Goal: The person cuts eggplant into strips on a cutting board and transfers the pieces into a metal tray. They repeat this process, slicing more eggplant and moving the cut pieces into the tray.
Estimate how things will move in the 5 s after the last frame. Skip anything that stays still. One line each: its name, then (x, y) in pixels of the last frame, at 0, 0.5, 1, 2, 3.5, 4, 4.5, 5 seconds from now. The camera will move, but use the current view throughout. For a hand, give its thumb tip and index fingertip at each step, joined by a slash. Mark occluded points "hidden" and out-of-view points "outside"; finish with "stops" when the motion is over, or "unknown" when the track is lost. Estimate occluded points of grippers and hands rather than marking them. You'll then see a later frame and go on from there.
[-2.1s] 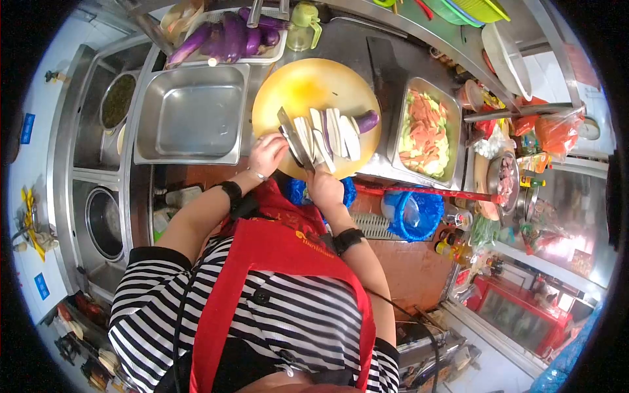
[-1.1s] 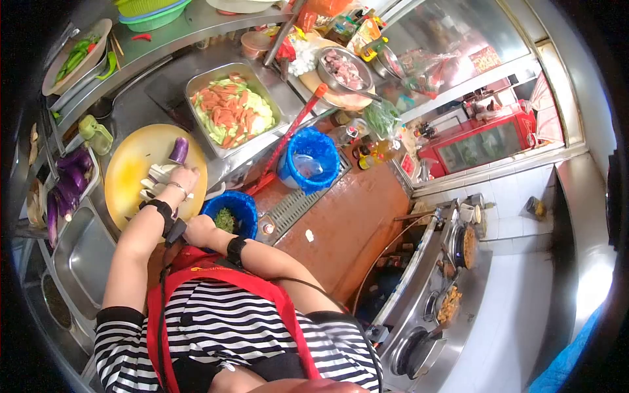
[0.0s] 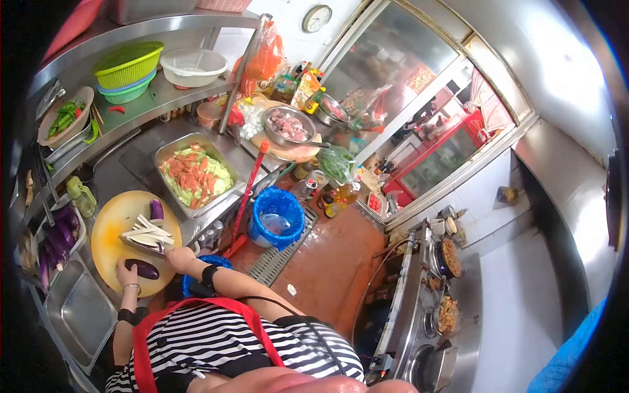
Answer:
steel cleaver with dark handle: (145, 248) (148, 249) (150, 251) (141, 257) (135, 267) (145, 254) (152, 271) (192, 248)
left hand: (132, 264)/(122, 257) (124, 241)/(119, 230) (144, 284)/(138, 274) (135, 273)/(129, 271) (131, 273)/(129, 276) (120, 253)/(117, 254) (141, 252)/(143, 251) (139, 275)/(153, 241)
right hand: (169, 259)/(172, 256) (171, 260)/(171, 256) (169, 261)/(172, 259) (163, 267)/(170, 264) (157, 275)/(165, 271) (166, 267)/(168, 256) (176, 279)/(173, 266) (221, 273)/(223, 263)

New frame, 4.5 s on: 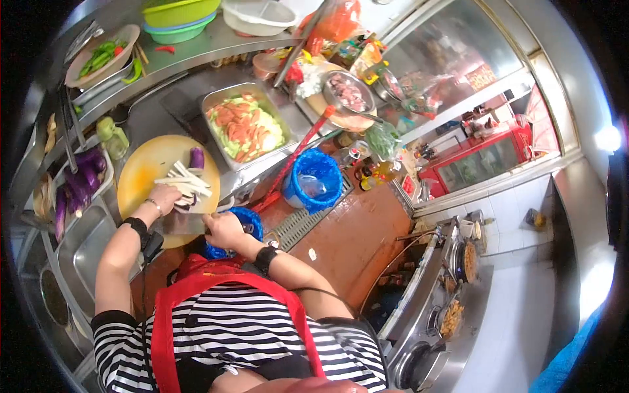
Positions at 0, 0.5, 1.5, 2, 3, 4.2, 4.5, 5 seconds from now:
steel cleaver with dark handle: (184, 224) (232, 204) (209, 192) (204, 190) (195, 188) (174, 196) (167, 190) (211, 212)
bunch of long eggplant strips: (186, 186) (186, 185) (185, 199) (180, 199) (181, 202) (183, 201) (182, 197) (185, 195)
long dark purple eggplant slab: (176, 220) (176, 220) (179, 214) (183, 208) (183, 212) (181, 213) (182, 210) hidden
left hand: (173, 201)/(176, 200) (167, 225)/(188, 191) (179, 216)/(177, 182) (176, 215)/(167, 180) (157, 200)/(149, 196) (170, 223)/(155, 196) (172, 222)/(154, 194) (185, 216)/(171, 188)
right hand: (209, 235)/(209, 221) (259, 234)/(264, 225) (235, 227)/(243, 221) (219, 218)/(224, 212) (212, 211)/(218, 208) (195, 221)/(198, 215) (188, 217)/(191, 209) (225, 237)/(225, 235)

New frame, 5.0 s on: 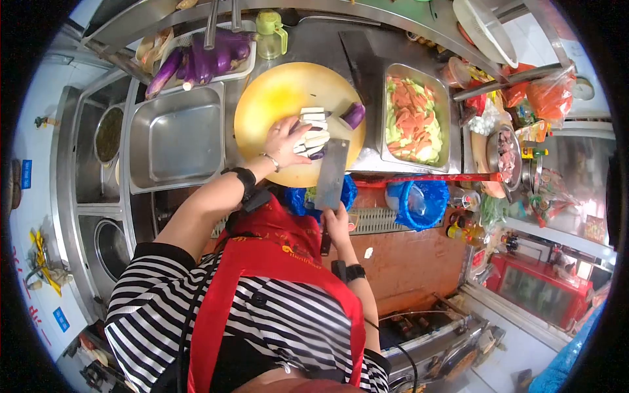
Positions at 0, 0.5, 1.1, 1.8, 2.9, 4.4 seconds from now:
steel cleaver with dark handle: (332, 175) (296, 168) (238, 126) (371, 148) (317, 150) (298, 149)
bunch of long eggplant strips: (312, 134) (304, 119) (176, 140) stops
short purple eggplant chunk: (353, 116) (353, 116) (353, 116) (353, 116) (287, 139) (285, 141)
left hand: (305, 161)/(310, 127) (300, 143)/(288, 113) (192, 124)/(186, 119) (311, 119)/(310, 111) (293, 151)/(281, 119) (283, 151)/(276, 140)
right hand: (328, 206)/(329, 205) (294, 191)/(295, 188) (252, 159)/(256, 158) (364, 182)/(369, 183) (330, 188)/(336, 186) (317, 189)/(324, 189)

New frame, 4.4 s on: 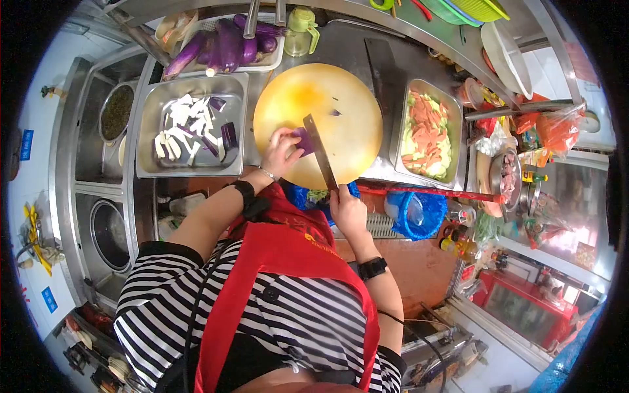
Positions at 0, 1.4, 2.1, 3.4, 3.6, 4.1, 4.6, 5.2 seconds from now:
steel cleaver with dark handle: (319, 151) (331, 142) (334, 147) (342, 138) stops
short purple eggplant chunk: (306, 141) (307, 140) (308, 139) (328, 147) stops
left hand: (302, 152)/(296, 139) (310, 139)/(304, 124) (306, 141)/(303, 123) unknown
right hand: (333, 193)/(339, 193) (338, 182)/(342, 179) (342, 183)/(344, 178) unknown

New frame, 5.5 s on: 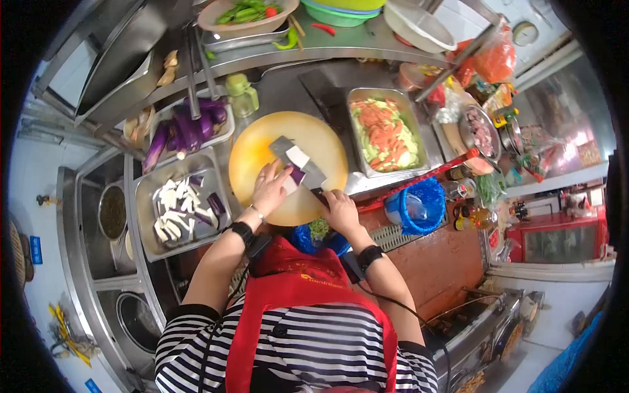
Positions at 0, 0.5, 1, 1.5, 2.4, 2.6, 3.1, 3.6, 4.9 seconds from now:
steel cleaver with dark handle: (300, 165) (305, 164) (296, 185) (294, 190) (285, 189) (282, 189) (277, 191) (270, 191) (289, 199)
short purple eggplant chunk: (293, 179) (276, 187) (279, 185) (279, 186) (276, 192) (276, 193) (275, 195) (277, 191) (259, 167)
left hand: (280, 188)/(288, 169) (285, 198)/(276, 187) (279, 191)/(276, 184) (278, 191)/(275, 187) (268, 202)/(265, 196) (271, 201)/(267, 199) (270, 201)/(267, 201) (269, 202)/(265, 198) (258, 174)/(250, 161)
right hand: (326, 208)/(327, 195) (328, 201)/(328, 185) (327, 219)/(330, 211) (327, 220)/(333, 217) (310, 218)/(319, 216) (308, 215)/(317, 213) (303, 217)/(313, 216) (299, 217)/(308, 215) (316, 224)/(324, 221)

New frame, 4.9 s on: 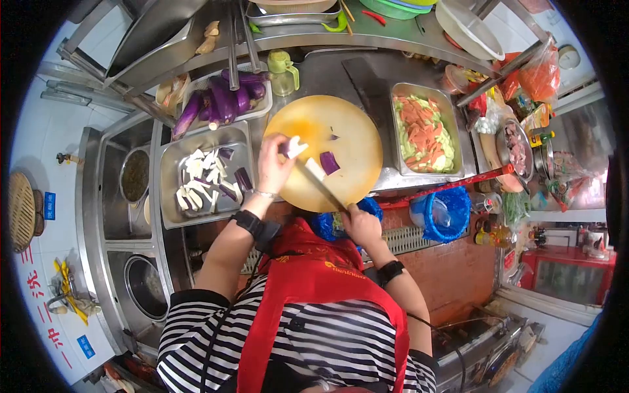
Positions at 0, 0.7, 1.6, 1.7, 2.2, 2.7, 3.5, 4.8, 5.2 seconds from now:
steel cleaver with dark handle: (319, 185) (319, 172) (310, 176) (311, 172) (315, 170) (310, 168) (313, 188) (327, 171) (319, 169)
short purple eggplant chunk: (294, 147) (337, 150) stops
short purple eggplant slice: (329, 163) (311, 183) (309, 186) (307, 183) (304, 180) (303, 181) hidden (314, 180) (313, 180)
left hand: (292, 154)/(285, 140) (299, 186)/(300, 180) (305, 196)/(304, 189) (304, 193)/(303, 185) (301, 187)/(299, 184) (296, 186)/(294, 184) (336, 146)/(336, 141) (304, 176)/(300, 165) (304, 179)/(301, 177)
right hand: (343, 214)/(352, 213) (339, 207)/(348, 208) (331, 207)/(339, 207) (334, 203)/(344, 204) (335, 200)/(345, 201) (330, 202)/(340, 203) (336, 212)/(345, 210) (348, 203)/(358, 203) (342, 201)/(352, 201)

